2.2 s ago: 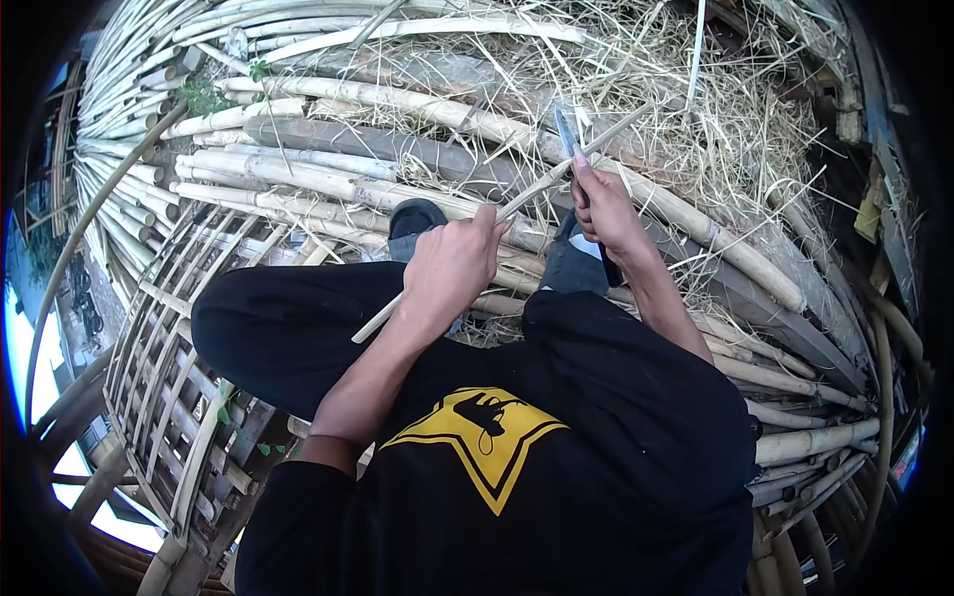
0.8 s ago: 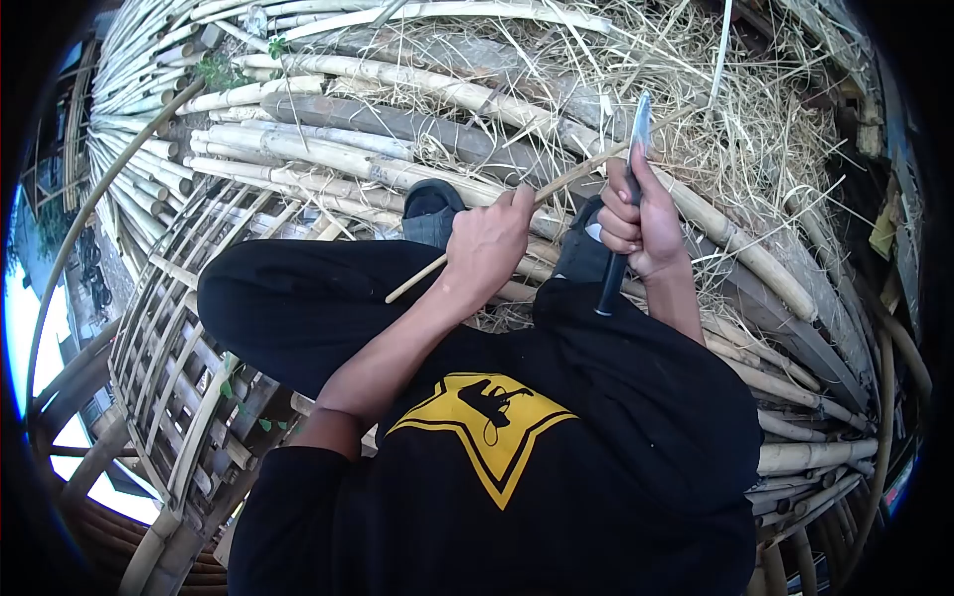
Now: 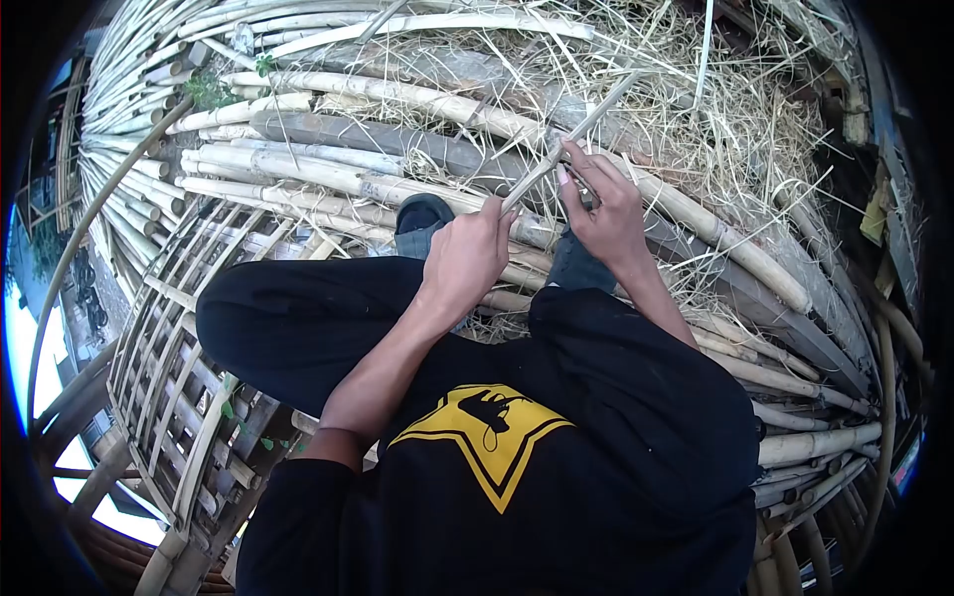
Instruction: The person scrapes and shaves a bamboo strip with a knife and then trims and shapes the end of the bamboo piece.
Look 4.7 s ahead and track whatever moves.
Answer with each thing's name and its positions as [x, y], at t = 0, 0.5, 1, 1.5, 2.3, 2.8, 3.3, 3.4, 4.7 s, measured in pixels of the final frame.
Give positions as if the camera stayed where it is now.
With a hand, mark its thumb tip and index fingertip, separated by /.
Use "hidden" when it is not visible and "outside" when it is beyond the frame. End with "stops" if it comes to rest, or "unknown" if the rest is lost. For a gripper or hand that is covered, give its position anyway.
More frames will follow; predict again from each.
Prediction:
flat bamboo strip: [534, 176] [526, 163] [521, 153] [537, 165] [514, 153] [530, 161] [530, 167] [503, 165] [527, 152]
black-handled knife: [581, 188] [659, 177] [590, 220] [569, 142] [682, 94] [568, 153] [588, 143] [669, 112] [598, 112]
left hand: [511, 216]/[489, 228] [509, 201]/[493, 214] [511, 195]/[500, 224] [520, 205]/[503, 229] [500, 198]/[485, 222] [512, 202]/[493, 221] [499, 210]/[479, 224] [480, 209]/[461, 227] [511, 200]/[499, 214]
right hand: [566, 181]/[565, 142] [614, 163]/[605, 143] [588, 249]/[573, 255] [587, 166]/[598, 175] [684, 98]/[676, 123] [589, 166]/[610, 182] [608, 153]/[621, 166] [681, 131]/[682, 149] [625, 126]/[635, 160]

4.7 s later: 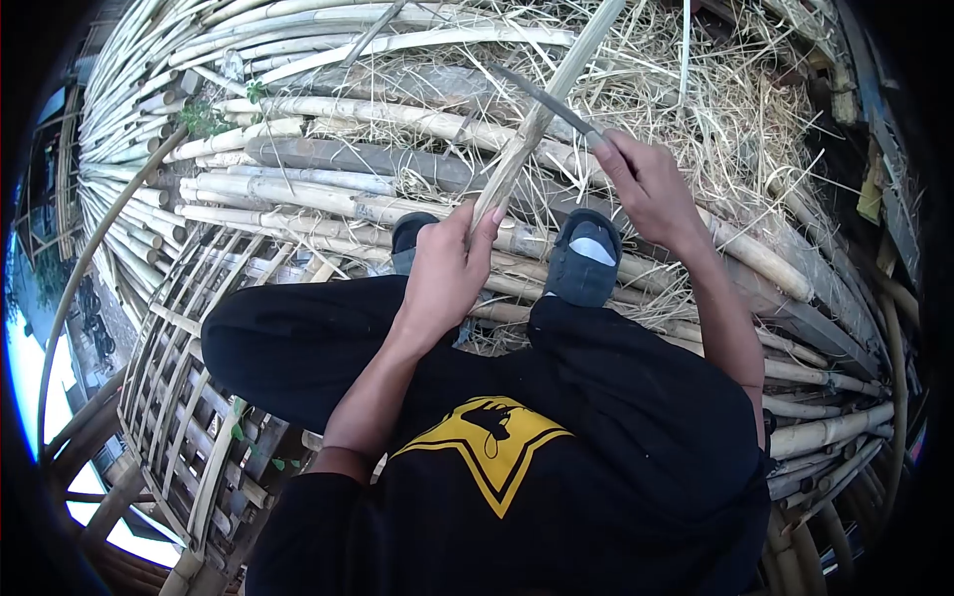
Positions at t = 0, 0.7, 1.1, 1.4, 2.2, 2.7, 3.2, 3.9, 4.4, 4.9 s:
flat bamboo strip: [508, 167] [458, 165] [510, 169] [511, 174] [553, 190] [579, 177] [516, 166] [511, 189] [521, 176] [513, 179]
black-handled knife: [575, 121] [779, 71] [545, 125] [547, 143] [671, 82] [639, 88] [569, 129] [556, 143] [639, 99] [542, 151]
left hand: [496, 215]/[485, 230] [453, 217]/[446, 231] [502, 218]/[491, 250] [499, 219]/[485, 247] [536, 235]/[517, 260] [589, 189]/[585, 201] [535, 144]/[538, 161] [545, 192]/[535, 183] [552, 173]/[543, 180] [548, 180]/[537, 179]
right hand: [602, 132]/[617, 164] [765, 78]/[756, 107] [569, 143]/[591, 170] [563, 158]/[587, 178] [649, 87]/[644, 120] [610, 99]/[621, 129] [573, 146]/[592, 155] [569, 156]/[576, 158] [622, 115]/[644, 132] [554, 162]/[578, 170]

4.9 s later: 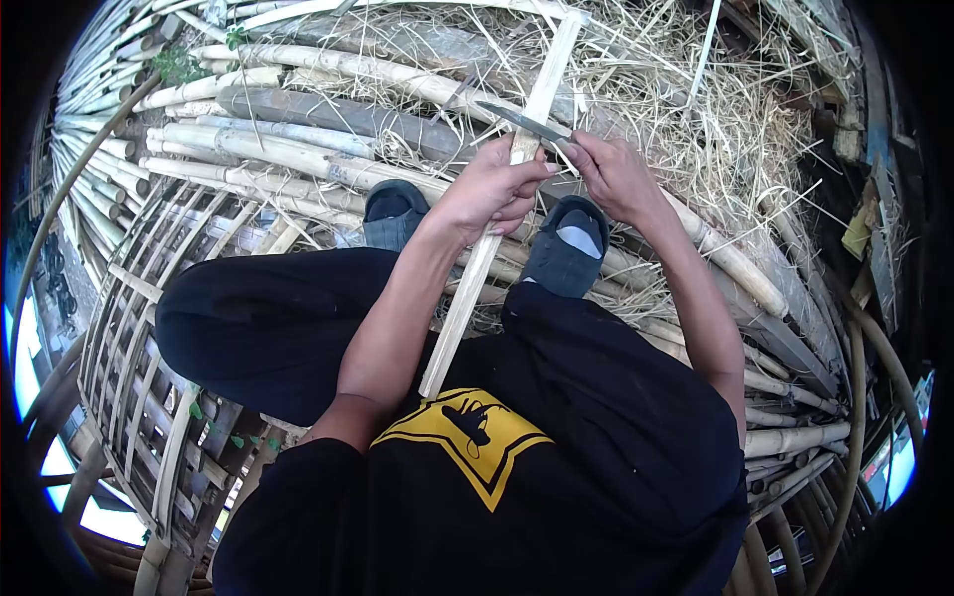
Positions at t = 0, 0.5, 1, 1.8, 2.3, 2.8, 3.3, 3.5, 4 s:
flat bamboo strip: [517, 159] [511, 167] [520, 175] [517, 168] [490, 169] [520, 159] [515, 156] [515, 158] [531, 164]
black-handled knife: [549, 133] [649, 69] [557, 127] [567, 126] [788, 96] [555, 132] [602, 79] [734, 69] [553, 135]
left hand: [556, 166]/[544, 163] [542, 178]/[528, 171] [527, 134]/[552, 163] [533, 136]/[539, 162] [505, 142]/[521, 166] [546, 152]/[548, 164] [533, 144]/[535, 162] [534, 152]/[536, 172] [553, 164]/[541, 167]
right hand: [561, 147]/[583, 158] [654, 75]/[665, 101] [567, 145]/[578, 163] [570, 130]/[594, 134] [779, 106]/[765, 124] [574, 146]/[590, 156] [614, 97]/[623, 109] [732, 83]/[727, 102] [576, 149]/[592, 158]

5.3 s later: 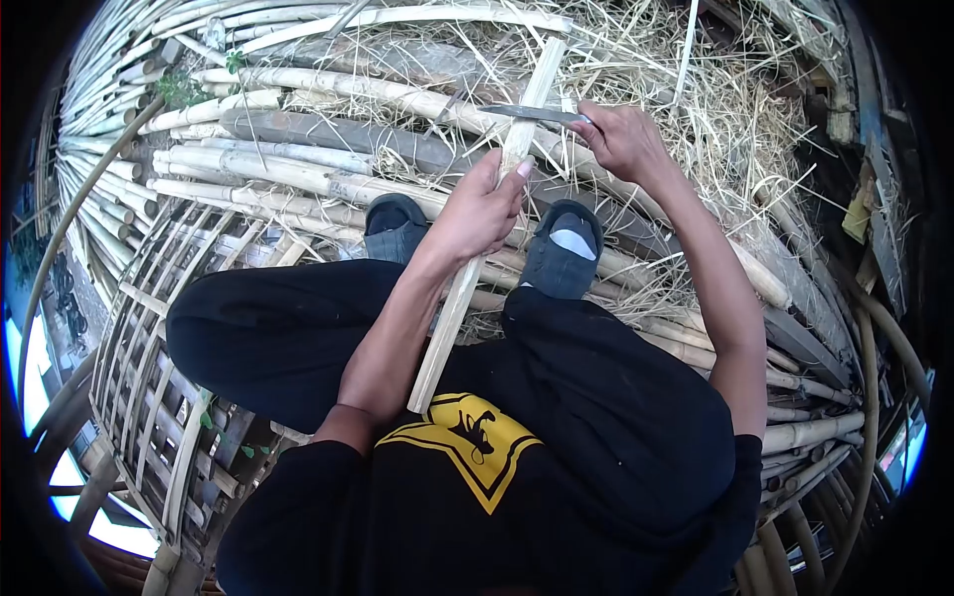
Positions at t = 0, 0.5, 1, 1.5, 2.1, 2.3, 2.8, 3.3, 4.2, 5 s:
flat bamboo strip: [508, 167] [479, 186] [509, 155] [506, 173] [459, 182] [509, 168] [510, 166] [498, 172] [499, 164] [486, 150]
black-handled knife: [559, 116] [678, 67] [538, 112] [588, 83] [772, 56] [702, 68] [555, 110] [586, 76] [527, 136] [695, 72]
left hand: [532, 165]/[528, 177] [502, 189]/[499, 202] [526, 155]/[525, 176] [528, 174]/[524, 183] [484, 182]/[480, 201] [527, 165]/[526, 190] [532, 167]/[526, 187] [522, 172]/[519, 190] [525, 161]/[526, 177] [521, 145]/[512, 160]
right hand: [570, 122]/[594, 127] [684, 74]/[689, 86] [559, 123]/[579, 134] [604, 92]/[617, 96] [758, 73]/[757, 90] [702, 83]/[700, 109] [576, 123]/[601, 141] [601, 86]/[613, 88] [554, 154]/[575, 163] [657, 79]/[663, 107]

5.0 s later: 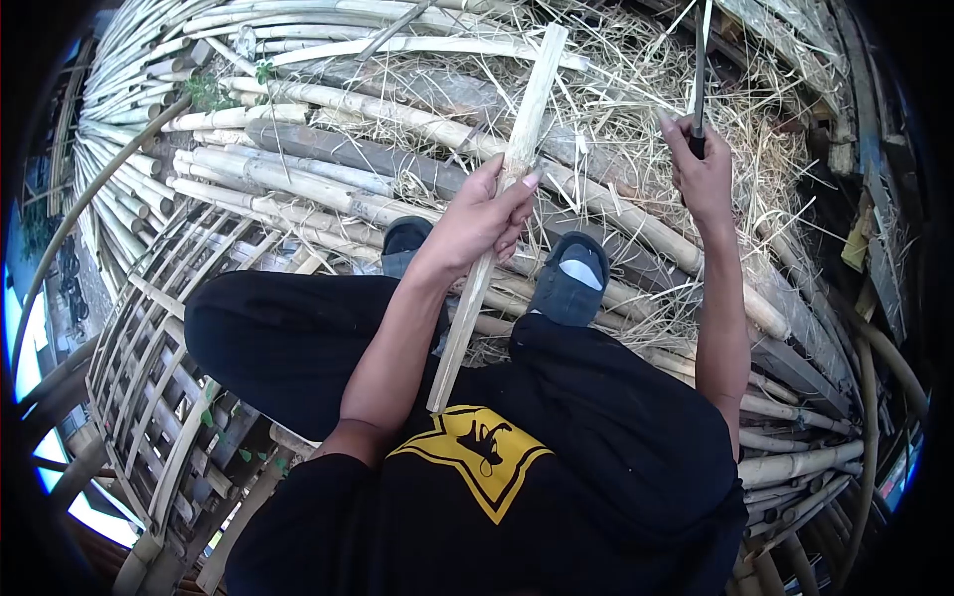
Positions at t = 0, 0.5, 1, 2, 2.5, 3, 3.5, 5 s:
flat bamboo strip: [508, 179] [545, 133] [413, 129] [529, 207] [538, 202] [528, 202] [540, 202] [542, 196]
black-handled knife: [699, 112] [704, 145] [604, 185] [676, 173] [587, 166] [551, 192] [640, 141] [683, 145]
left hand: [540, 177]/[531, 190] [556, 149]/[550, 138] [381, 97]/[399, 102] [558, 212]/[534, 229] [574, 207]/[556, 219] [553, 215]/[552, 202] [574, 227]/[545, 220] [567, 229]/[543, 228]
right hand: [664, 119]/[669, 145] [645, 130]/[638, 129] [572, 202]/[573, 207] [661, 162]/[656, 185] [584, 182]/[593, 193] [558, 204]/[564, 206] [634, 156]/[634, 166] [675, 159]/[675, 174]

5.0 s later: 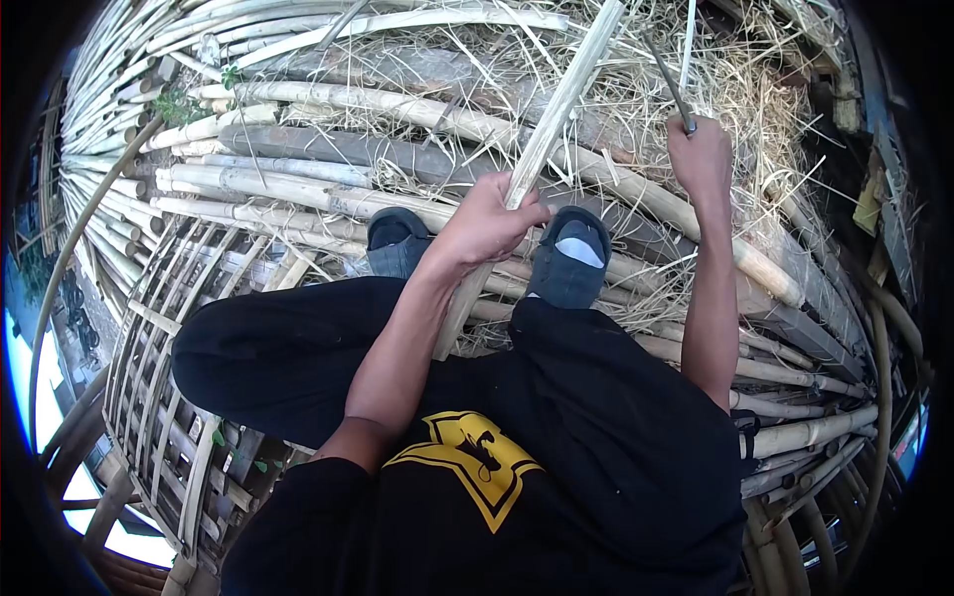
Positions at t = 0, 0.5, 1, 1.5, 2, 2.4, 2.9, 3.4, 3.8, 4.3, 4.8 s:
flat bamboo strip: [525, 176] [517, 187] [530, 186] [544, 184] [516, 172] [519, 171] [520, 165] [507, 162] [496, 161] [484, 179] [526, 181]
black-handled knife: [681, 104] [626, 62] [605, 115] [651, 108] [556, 153] [544, 163] [565, 120] [543, 135] [565, 84] [647, 105] [592, 114]
left hand: [556, 211]/[529, 212] [554, 209]/[536, 224] [564, 202]/[560, 203] [557, 202]/[545, 229] [532, 176]/[513, 194] [524, 186]/[506, 197] [519, 185]/[507, 195] [508, 180]/[494, 192] [502, 180]/[488, 193] [491, 207]/[489, 235] [538, 208]/[535, 225]
right hand: [674, 121]/[675, 137] [628, 92]/[638, 95] [567, 119]/[564, 145] [614, 105]/[608, 122] [552, 165]/[566, 170] [555, 179]/[573, 187] [580, 146]/[594, 150] [566, 145]/[575, 144] [586, 105]/[599, 107] [615, 103]/[616, 139] [553, 118]/[552, 144]

